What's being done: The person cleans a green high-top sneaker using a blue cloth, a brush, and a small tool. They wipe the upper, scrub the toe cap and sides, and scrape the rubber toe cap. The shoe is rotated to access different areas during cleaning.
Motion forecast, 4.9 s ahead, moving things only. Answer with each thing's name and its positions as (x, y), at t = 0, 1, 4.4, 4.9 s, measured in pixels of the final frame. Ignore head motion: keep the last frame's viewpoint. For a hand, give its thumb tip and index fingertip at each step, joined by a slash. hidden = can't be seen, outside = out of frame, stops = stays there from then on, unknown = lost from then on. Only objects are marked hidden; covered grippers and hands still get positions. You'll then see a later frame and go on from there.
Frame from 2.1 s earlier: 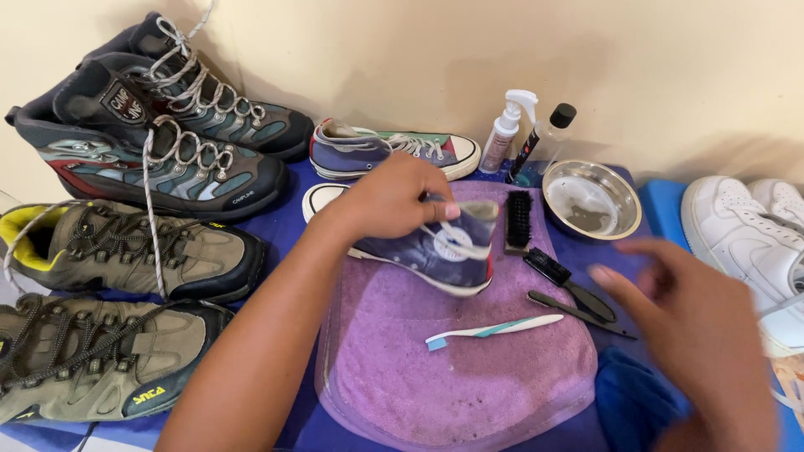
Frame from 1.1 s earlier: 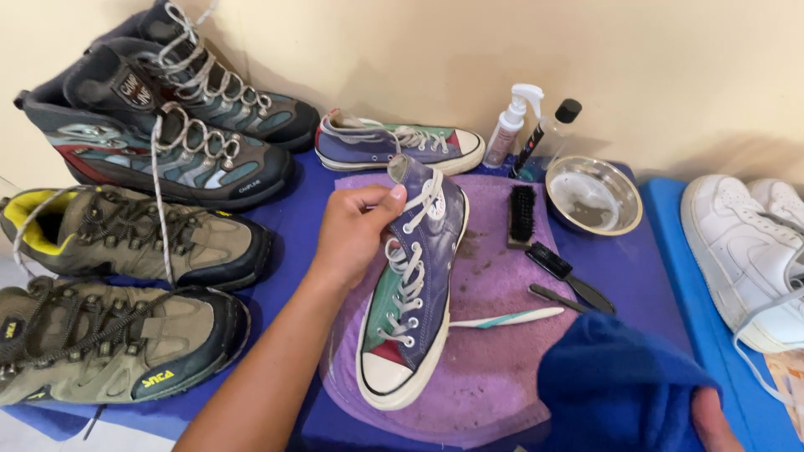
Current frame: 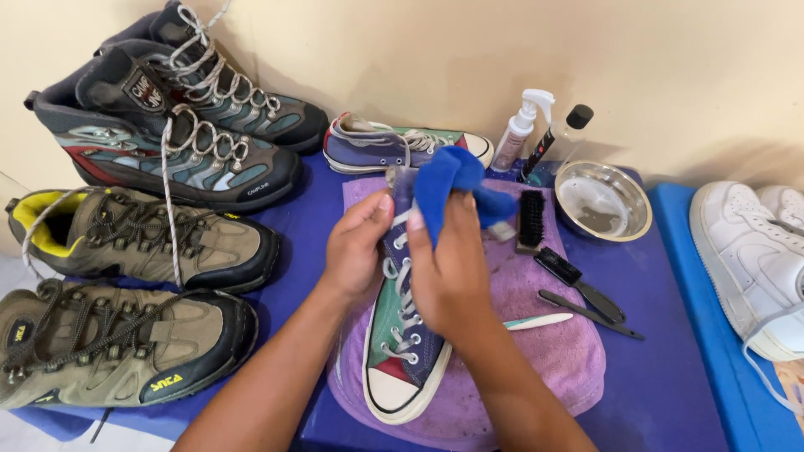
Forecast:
green and purple high-top sneaker: (404, 314) (404, 311) (424, 312) (435, 294)
blue cloth: (452, 188) (476, 204) (516, 315) (564, 327)
left hand: (389, 199)/(410, 207) (401, 204)/(420, 212) (481, 256)/(462, 270) (476, 235)/(443, 245)
right hand: (414, 216)/(435, 174) (468, 227)/(470, 204) (503, 261)/(514, 219) (632, 276)/(609, 277)

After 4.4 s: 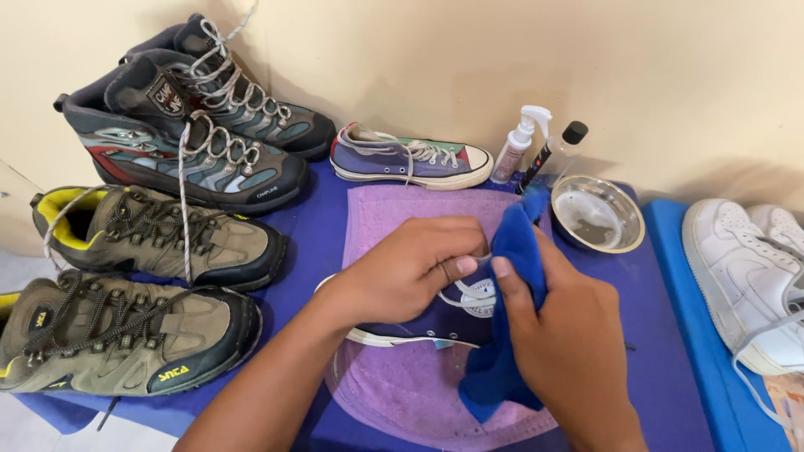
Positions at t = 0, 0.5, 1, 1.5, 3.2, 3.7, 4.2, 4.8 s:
green and purple high-top sneaker: (427, 311) (438, 295) (451, 272) (437, 269) (430, 244) (437, 239) (425, 243) (437, 244)
blue cloth: (513, 308) (563, 335) hidden hidden hidden (645, 401) stops
left hand: (482, 260)/(463, 273) (478, 240)/(446, 250) (451, 239)/(442, 251) (487, 291)/(434, 279) (417, 217)/(429, 223) (427, 256)/(419, 241) (411, 217)/(404, 233) (432, 230)/(411, 240)
right hand: (502, 267)/(513, 228) (625, 286)/(604, 288) unknown

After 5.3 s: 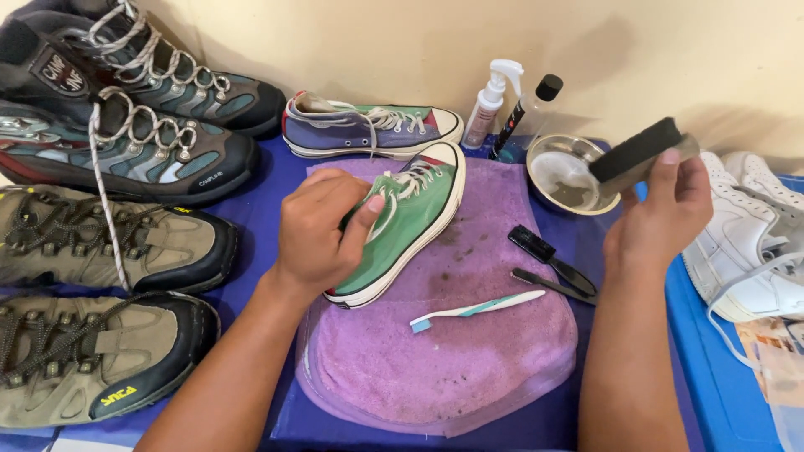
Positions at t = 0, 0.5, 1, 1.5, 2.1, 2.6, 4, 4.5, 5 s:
wooden block brush with black bristles: (643, 157) (610, 166) (583, 169) (565, 180) (577, 165) (601, 160) (445, 219) (430, 230) (396, 288)
left hand: (377, 197)/(366, 209) (372, 198)/(368, 204) (360, 179)/(361, 199) (361, 179)/(362, 208) (363, 189)/(360, 212) (354, 181)/(344, 213) (361, 182)/(362, 211) (369, 187)/(372, 211) (367, 186)/(371, 211)
right hand: (667, 155)/(669, 159) (602, 169)/(627, 142) (581, 179)/(596, 151) (561, 188)/(570, 166) (574, 179)/(585, 153) (597, 171)/(622, 148) (417, 249)/(420, 205) (401, 262)/(426, 205) (380, 313)/(388, 262)

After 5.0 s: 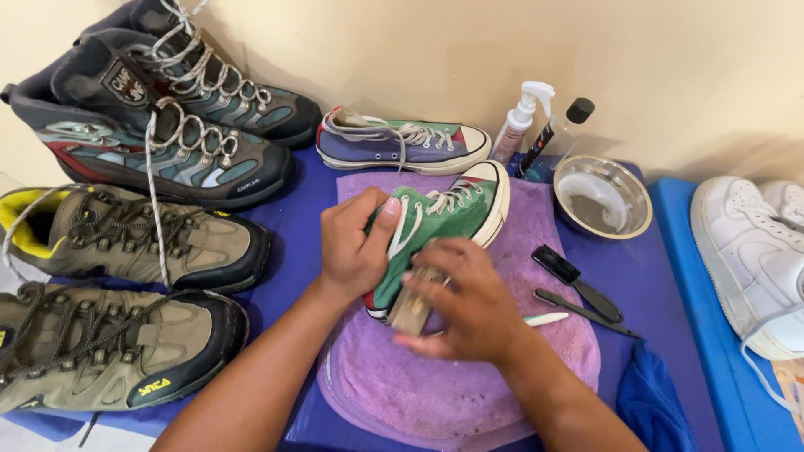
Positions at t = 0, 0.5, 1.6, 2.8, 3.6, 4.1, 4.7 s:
wooden block brush with black bristles: (417, 299) (457, 244) (566, 203) (638, 185) (468, 247) (423, 284) (470, 226)
right hand: (401, 322)/(411, 273) (425, 270)/(453, 236) (535, 208)/(578, 185) (653, 177)/(652, 174) (447, 283)/(475, 218) (403, 304)/(421, 256) (439, 242)/(465, 210)

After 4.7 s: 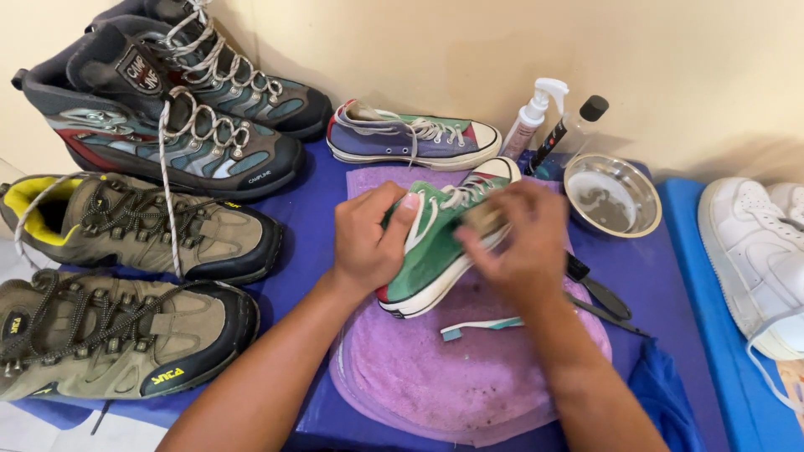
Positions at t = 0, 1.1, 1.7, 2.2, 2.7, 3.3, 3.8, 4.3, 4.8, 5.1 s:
wooden block brush with black bristles: (484, 221) (489, 230) (525, 196) (498, 212) (520, 191) (502, 194) (509, 190) (534, 187) (499, 211) (477, 247)
left hand: (413, 192)/(413, 215) (421, 199)/(419, 218) (424, 201)/(420, 219) (422, 201)/(418, 219) (428, 206)/(420, 225) (429, 205)/(419, 225) (434, 210)/(425, 231) (428, 207)/(418, 230) (423, 202)/(414, 226) (424, 201)/(413, 225)
right hand: (452, 236)/(479, 205) (472, 263)/(494, 208) (507, 212)/(542, 177) (482, 238)/(511, 186) (501, 205)/(529, 170) (483, 207)/(513, 171) (496, 199)/(525, 165) (523, 195)/(552, 163) (481, 231)/(506, 180) (451, 262)/(479, 213)

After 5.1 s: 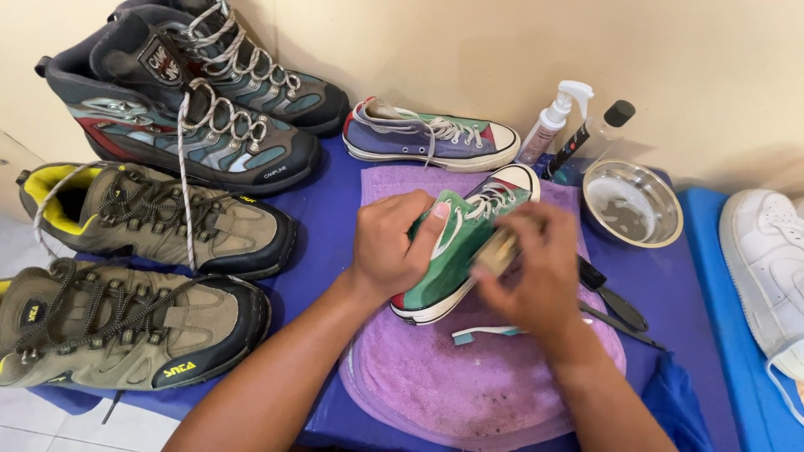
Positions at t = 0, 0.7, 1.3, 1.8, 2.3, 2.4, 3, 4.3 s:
green and purple high-top sneaker: (457, 246) (459, 246) (472, 231) (467, 244) (467, 243) (468, 243) (468, 244) (454, 241)
wooden block brush with black bristles: (495, 254) (516, 244) (424, 317) (660, 211) (673, 193) (657, 202) (560, 224) (475, 245)
left hand: (444, 205)/(432, 229) (442, 204)/(422, 229) (441, 204)/(422, 229) (434, 199)/(417, 223) (437, 201)/(418, 226) (437, 200)/(419, 226) (434, 199)/(426, 220) (434, 199)/(432, 219)
right hand: (468, 268)/(499, 219) (474, 255)/(519, 223) (409, 330)/(440, 281) (639, 204)/(680, 188) (663, 184)/(684, 174) (661, 186)/(673, 176) (556, 245)/(574, 215) (429, 278)/(470, 245)

